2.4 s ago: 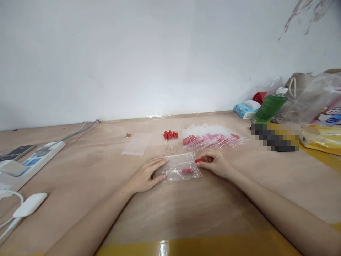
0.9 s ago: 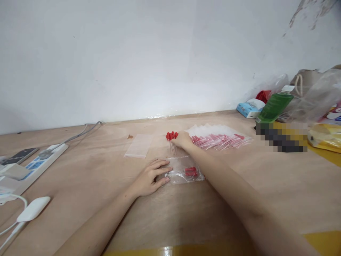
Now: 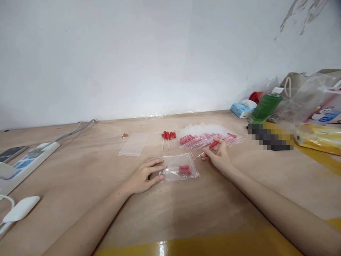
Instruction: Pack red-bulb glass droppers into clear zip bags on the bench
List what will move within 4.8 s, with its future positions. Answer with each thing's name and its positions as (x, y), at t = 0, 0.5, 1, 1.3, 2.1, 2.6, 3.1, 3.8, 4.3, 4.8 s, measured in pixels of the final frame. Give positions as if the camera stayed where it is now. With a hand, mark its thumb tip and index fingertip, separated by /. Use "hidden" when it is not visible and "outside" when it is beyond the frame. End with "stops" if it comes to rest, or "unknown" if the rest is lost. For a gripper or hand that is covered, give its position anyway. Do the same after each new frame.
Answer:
red-bulb glass dropper: (208, 149) (192, 161) (179, 164) (178, 166) hidden hidden hidden hidden hidden hidden
red-bulb glass dropper: (175, 141) (175, 141) (175, 141) (175, 141) (174, 140) (200, 141) (199, 158) (182, 164) (179, 164) hidden
right hand: (203, 148)/(213, 140) (197, 161)/(197, 159) (191, 165)/(187, 163) (191, 167)/(187, 167) (173, 140)/(173, 138) (198, 138)/(201, 127) (205, 153)/(205, 150) (192, 163)/(192, 163) (190, 146)/(186, 146) (170, 137)/(173, 131)

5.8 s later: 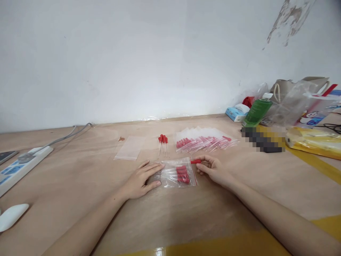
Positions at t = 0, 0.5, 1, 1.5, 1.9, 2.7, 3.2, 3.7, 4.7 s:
clear zip bag with droppers: (177, 173) (177, 172) (176, 172) (178, 173) (192, 156) (182, 142) stops
clear zip bag: (129, 148) (129, 148) (129, 148) (129, 148) (129, 149) (135, 168) (180, 173) stops
red-bulb glass dropper: (190, 163) (186, 163) (176, 164) (176, 165) hidden hidden hidden hidden hidden
red-bulb glass dropper: hidden hidden hidden hidden hidden (160, 145) (160, 145) (161, 142) (147, 158)
left hand: (160, 183)/(166, 166) (160, 183)/(165, 165) (160, 182)/(166, 166) (160, 183)/(167, 169) (141, 159)/(139, 149) (133, 183)/(136, 177) (172, 175)/(176, 164) (167, 138)/(162, 142) (148, 157)/(142, 149)
right hand: (197, 164)/(195, 161) (190, 166)/(186, 163) (184, 162)/(185, 164) (186, 163)/(192, 165) (206, 145)/(210, 149) (191, 150)/(192, 151) (187, 181)/(178, 172) (187, 181)/(180, 170) (188, 180)/(181, 171)

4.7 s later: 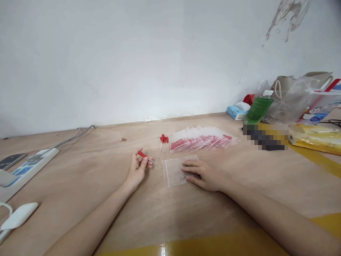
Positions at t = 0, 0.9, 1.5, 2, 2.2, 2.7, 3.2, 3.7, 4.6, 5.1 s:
red-bulb glass dropper: (148, 158) (152, 161) (166, 171) (178, 174) stops
red-bulb glass dropper: hidden hidden hidden hidden (162, 144) (162, 144) (162, 144) (162, 141) (144, 160) (158, 167)
left hand: (149, 157)/(144, 149) (153, 159)/(149, 155) (160, 172)/(160, 167) (170, 175)/(170, 173) (167, 177)/(168, 171) (161, 176)/(167, 175) (157, 173)/(159, 170) (166, 139)/(159, 138) (144, 158)/(137, 151) (156, 168)/(151, 163)
right hand: (188, 179)/(181, 170) (188, 178)/(181, 170) (188, 181)/(183, 162) (184, 182)/(179, 164) (191, 182)/(184, 162) (196, 184)/(188, 166) (195, 178)/(186, 169) stops

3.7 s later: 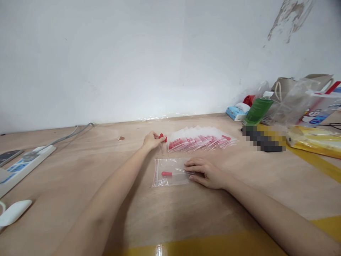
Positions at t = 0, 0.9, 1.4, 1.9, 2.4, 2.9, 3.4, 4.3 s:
red-bulb glass dropper: (160, 140) (141, 159) (155, 166) (164, 168) (169, 169) (172, 168) stops
red-bulb glass dropper: hidden (161, 143) (161, 143) (161, 143) (161, 143) (161, 143) (161, 143) (142, 143)
left hand: (164, 139)/(158, 138) (141, 157)/(135, 150) (153, 167)/(148, 162) (155, 170)/(153, 167) (160, 176)/(157, 171) (157, 175)/(157, 166) (159, 141)/(156, 139) (137, 138)/(137, 135)
right hand: (192, 178)/(184, 171) (192, 178)/(184, 171) (192, 179)/(184, 171) (190, 179)/(182, 171) (190, 176)/(181, 166) (192, 175)/(186, 168) (189, 185)/(179, 173) (189, 183)/(180, 171)

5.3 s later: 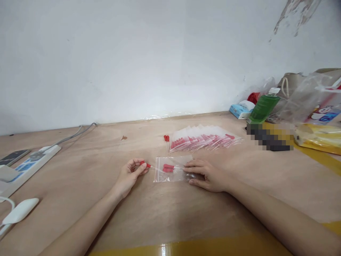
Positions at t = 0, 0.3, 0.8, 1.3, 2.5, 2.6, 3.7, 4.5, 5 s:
clear zip bag: (173, 169) (174, 169) (173, 169) (174, 168) (173, 171) (173, 171) (173, 171) (174, 171) (180, 179)
red-bulb glass dropper: (151, 167) (155, 172) (164, 175) (174, 175) (174, 177) (174, 177) (174, 177) hidden hidden
red-bulb glass dropper: (166, 143) (166, 143) (166, 143) (166, 143) (166, 142) (164, 140) (152, 163) (168, 167) (174, 170)
left hand: (147, 164)/(144, 162) (149, 174)/(145, 171) (156, 175)/(153, 174) (165, 180)/(160, 177) (168, 131)/(167, 134) (165, 129)/(164, 132) (146, 158)/(142, 160) (160, 171)/(158, 169) (159, 175)/(168, 166)
right hand: (192, 184)/(183, 171) (192, 175)/(185, 168) (189, 178)/(182, 168) (188, 178)/(182, 169) (192, 179)/(185, 171) (192, 179)/(185, 171) (192, 179)/(185, 171) (193, 172)/(185, 168) (193, 183)/(186, 169)

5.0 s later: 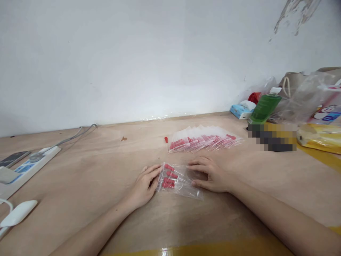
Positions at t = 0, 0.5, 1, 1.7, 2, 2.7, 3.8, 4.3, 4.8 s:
clear zip bag: (180, 180) (176, 178) (175, 177) stops
red-bulb glass dropper: (167, 144) (167, 144) (167, 144) (167, 144) (165, 144) (142, 166) (137, 167) (135, 168) (147, 167)
left hand: (159, 176)/(167, 167) (158, 176)/(166, 169) (157, 178)/(162, 168) (162, 142)/(159, 141) (164, 131)/(163, 131) (135, 162)/(131, 160) (132, 166)/(128, 163) (128, 165)/(124, 162) (142, 168)/(137, 165)

